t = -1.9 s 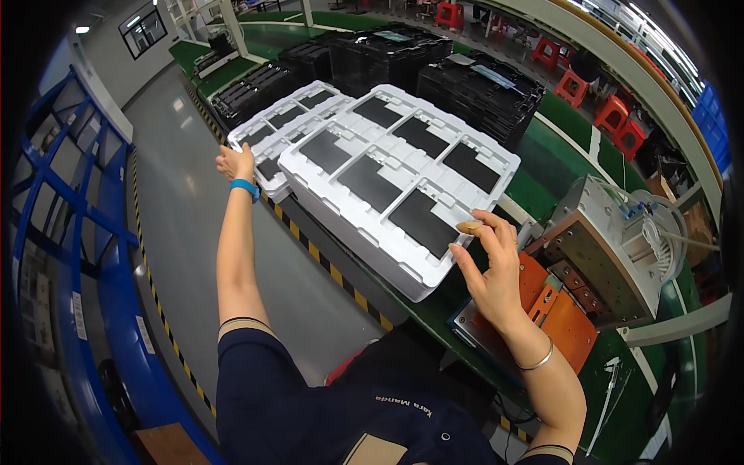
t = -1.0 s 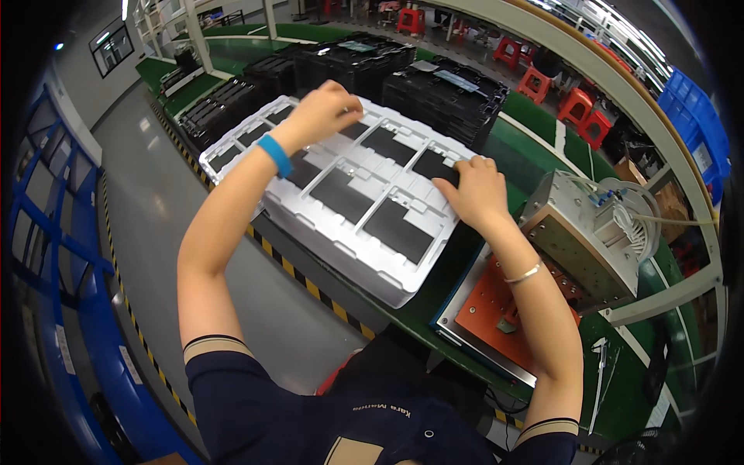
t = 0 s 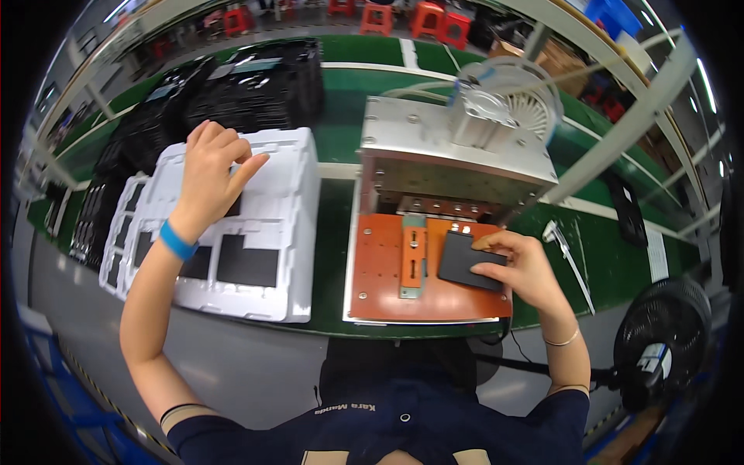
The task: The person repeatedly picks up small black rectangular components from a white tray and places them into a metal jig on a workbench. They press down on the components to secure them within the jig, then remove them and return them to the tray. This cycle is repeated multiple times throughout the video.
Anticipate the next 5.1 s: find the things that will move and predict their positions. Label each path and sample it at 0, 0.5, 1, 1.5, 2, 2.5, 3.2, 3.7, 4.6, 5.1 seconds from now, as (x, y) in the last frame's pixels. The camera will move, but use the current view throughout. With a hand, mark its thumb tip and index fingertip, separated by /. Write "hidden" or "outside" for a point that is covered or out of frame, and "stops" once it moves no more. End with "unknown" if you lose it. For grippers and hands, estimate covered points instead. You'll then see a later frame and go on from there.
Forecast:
black L-shaped flat component: (468, 262) (444, 269) (444, 268) (446, 251) (447, 251) (447, 258) (457, 261) (156, 171) (166, 175) (173, 177)
black L-shaped flat component: (232, 205) (217, 201) (217, 201) (217, 201) (217, 201) (217, 201) (217, 201) (216, 203) (470, 260) (442, 271)
left hand: (272, 160)/(248, 165) (417, 342)/(439, 286) (417, 345)/(437, 290) (423, 335)/(441, 272) (424, 324)/(436, 268) (421, 326)/(437, 270) (436, 266)/(423, 265) (143, 159)/(142, 148) (192, 150)/(191, 115) (411, 338)/(439, 284)
right hand: (474, 269)/(477, 249) (450, 267)/(442, 246) (449, 268)/(439, 244) (454, 283)/(459, 256) (452, 280)/(460, 253) (452, 280)/(460, 255) (463, 275)/(472, 251) (247, 224)/(240, 193) (478, 271)/(475, 247) (450, 259)/(444, 243)

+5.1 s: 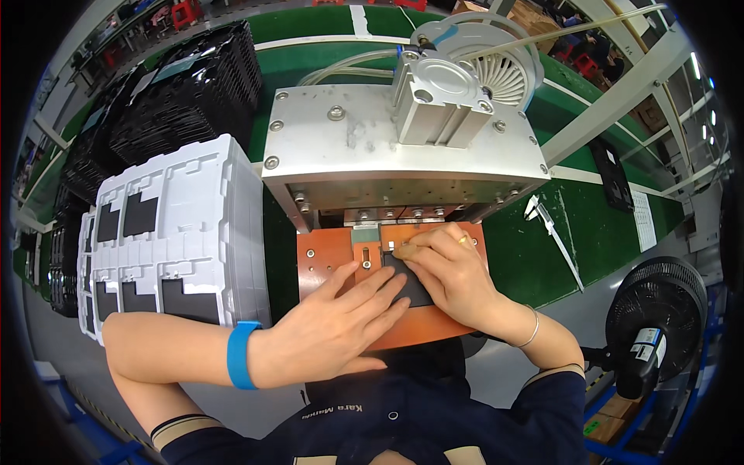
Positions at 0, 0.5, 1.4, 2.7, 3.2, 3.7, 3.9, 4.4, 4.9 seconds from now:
black L-shaped flat component: (407, 282) (406, 283) (406, 282) (408, 258) (408, 256) (432, 262) (398, 289) (200, 192) (197, 193)
black L-shaped flat component: (137, 299) (137, 299) (137, 299) (137, 299) (137, 299) (137, 299) (137, 299) (137, 299) (157, 306)
left hand: (380, 363)/(403, 302) (380, 369)/(400, 307) (377, 367)/(400, 307) (388, 358)/(396, 289) (384, 353)/(396, 286) (390, 304)/(392, 270) (369, 297)/(362, 282) (167, 196)/(164, 194) (158, 282)/(149, 283)
right hand: (415, 267)/(405, 251) (419, 270)/(402, 245) (420, 266)/(402, 247) (421, 290)/(426, 263) (421, 289)/(427, 265) (436, 283)/(447, 258) (411, 315)/(428, 281) (368, 326)/(365, 304) (159, 217)/(163, 183)

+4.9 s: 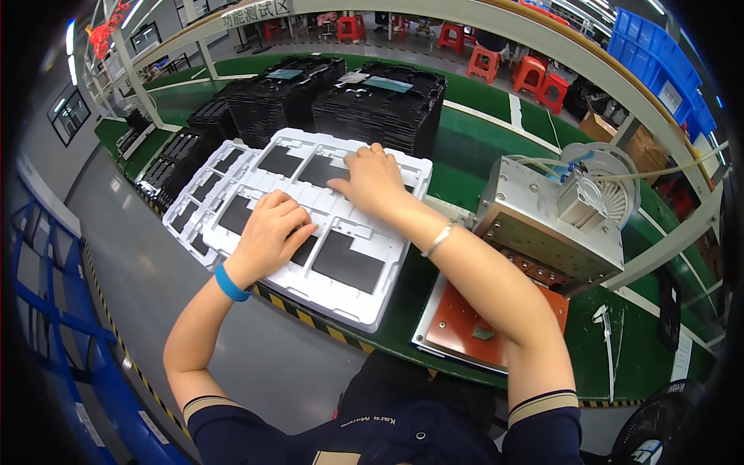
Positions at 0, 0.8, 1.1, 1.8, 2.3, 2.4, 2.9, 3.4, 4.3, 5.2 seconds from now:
black L-shaped flat component: (323, 172) (477, 254) (518, 317) (507, 315) (513, 314) (514, 317) (515, 301) (515, 302) (549, 320) (406, 269)
black L-shaped flat component: (301, 248) (353, 224) (387, 221) stops
left hand: (312, 232)/(302, 228) (379, 199)/(357, 200) (432, 215)/(416, 205) (459, 381)/(497, 339) (462, 380)/(497, 335) (464, 381)/(498, 334) (472, 366)/(500, 318) (474, 365)/(499, 321) (498, 315)/(488, 314) (380, 244)/(370, 246)
right hand: (333, 187)/(348, 166) (489, 276)/(493, 240) (527, 328)/(533, 309) (514, 315)/(514, 290) (514, 325)/(524, 297) (513, 340)/(527, 312) (513, 329)/(524, 308) (513, 331)/(524, 310) (551, 324)/(564, 314) (551, 306)/(557, 291)

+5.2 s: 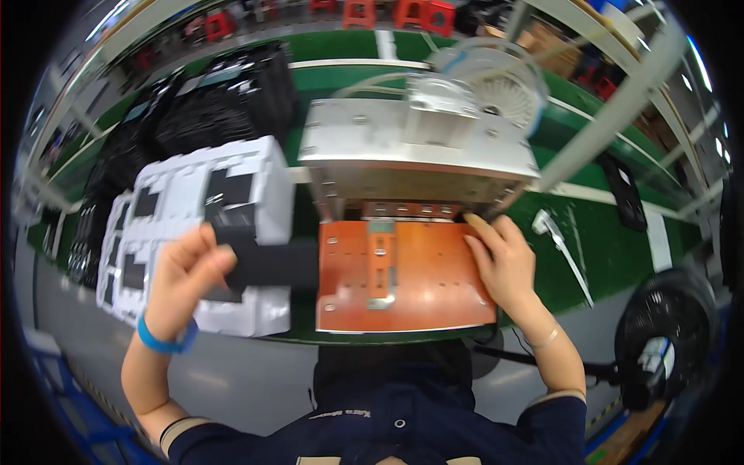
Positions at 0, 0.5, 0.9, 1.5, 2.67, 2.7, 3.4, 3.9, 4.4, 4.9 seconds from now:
black L-shaped flat component: (270, 263) (194, 188) (196, 187) (184, 192) stops
black L-shaped flat component: (232, 221) (229, 218) (247, 215) (423, 272) (418, 280) (417, 279) (420, 253) (422, 258) (425, 266) (421, 258)
left hand: (229, 250)/(225, 253) (172, 188)/(167, 180) (192, 220)/(193, 194) (373, 349)/(399, 296) unknown
right hand: (472, 240)/(473, 221) (249, 242)/(237, 210) (267, 248)/(250, 212) (430, 274)/(429, 251) (427, 269)/(415, 249) (427, 268)/(415, 247) (434, 279)/(437, 253) (432, 285)/(438, 258) (433, 287)/(439, 262) (435, 281)/(437, 258)

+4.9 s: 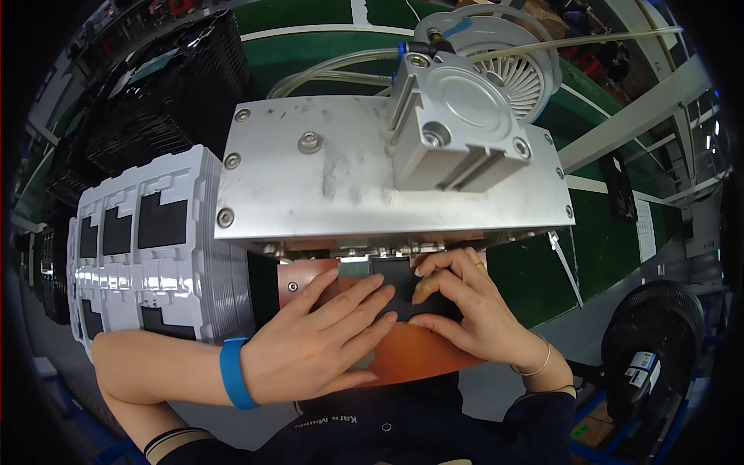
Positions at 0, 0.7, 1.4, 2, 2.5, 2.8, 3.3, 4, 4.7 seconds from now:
black L-shaped flat component: (401, 288) (150, 304) (123, 328) stops
black L-shaped flat component: (166, 325) (166, 325) (161, 331) (435, 327) (403, 338) (400, 331) (400, 329) (400, 328) (402, 287)
black L-shaped flat component: (92, 320) (92, 320) (107, 318) (139, 269) stops
left hand: (372, 376)/(390, 319) (131, 306)/(143, 289) (101, 287)/(98, 288) (147, 216)/(136, 234) (366, 391)/(381, 356) (375, 401)/(397, 346) (377, 397)/(396, 343) (376, 395)/(397, 343) (378, 383)/(389, 310)
right hand: (419, 319)/(422, 297) (314, 363)/(300, 324) (189, 342)/(180, 295) (449, 325)/(448, 297) (411, 311)/(400, 299) (410, 315)/(396, 288) (411, 302)/(405, 286) (410, 307)/(392, 290) (420, 317)/(424, 289)

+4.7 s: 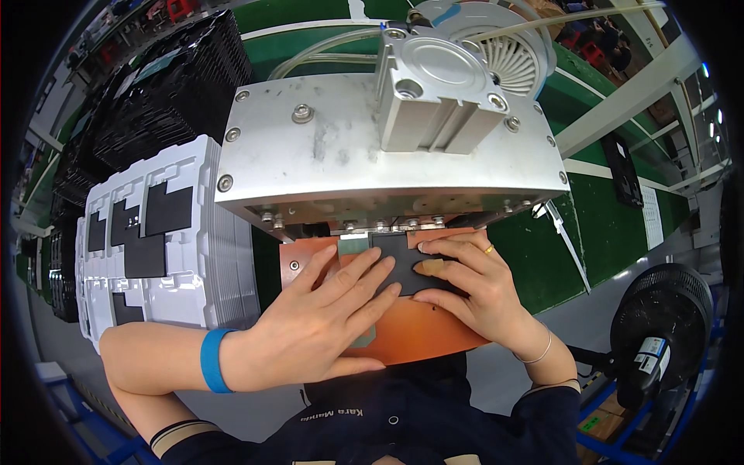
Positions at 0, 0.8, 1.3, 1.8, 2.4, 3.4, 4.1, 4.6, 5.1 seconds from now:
black L-shaped flat component: (402, 265) (406, 268) (426, 278) (89, 292) (109, 305) (100, 315) stops
black L-shaped flat component: (144, 255) (144, 255) (144, 255) (144, 255) (135, 252) (400, 307) (410, 304) (402, 266) (402, 267)
left hand: (381, 365)/(390, 290) (382, 366)/(393, 295) (380, 323)/(381, 294) (79, 287)/(68, 253) (110, 303)/(105, 288) (368, 377)/(389, 325) (372, 387)/(390, 327) (371, 352)/(385, 288) (374, 356)/(386, 293)
right hand: (422, 298)/(425, 269) (419, 303)/(427, 277) (441, 298)/(449, 269) (234, 309)/(218, 268) (166, 272)/(143, 245) (407, 288)/(394, 267) (426, 334)/(432, 297) (416, 296)/(421, 267) (416, 302)/(421, 272)

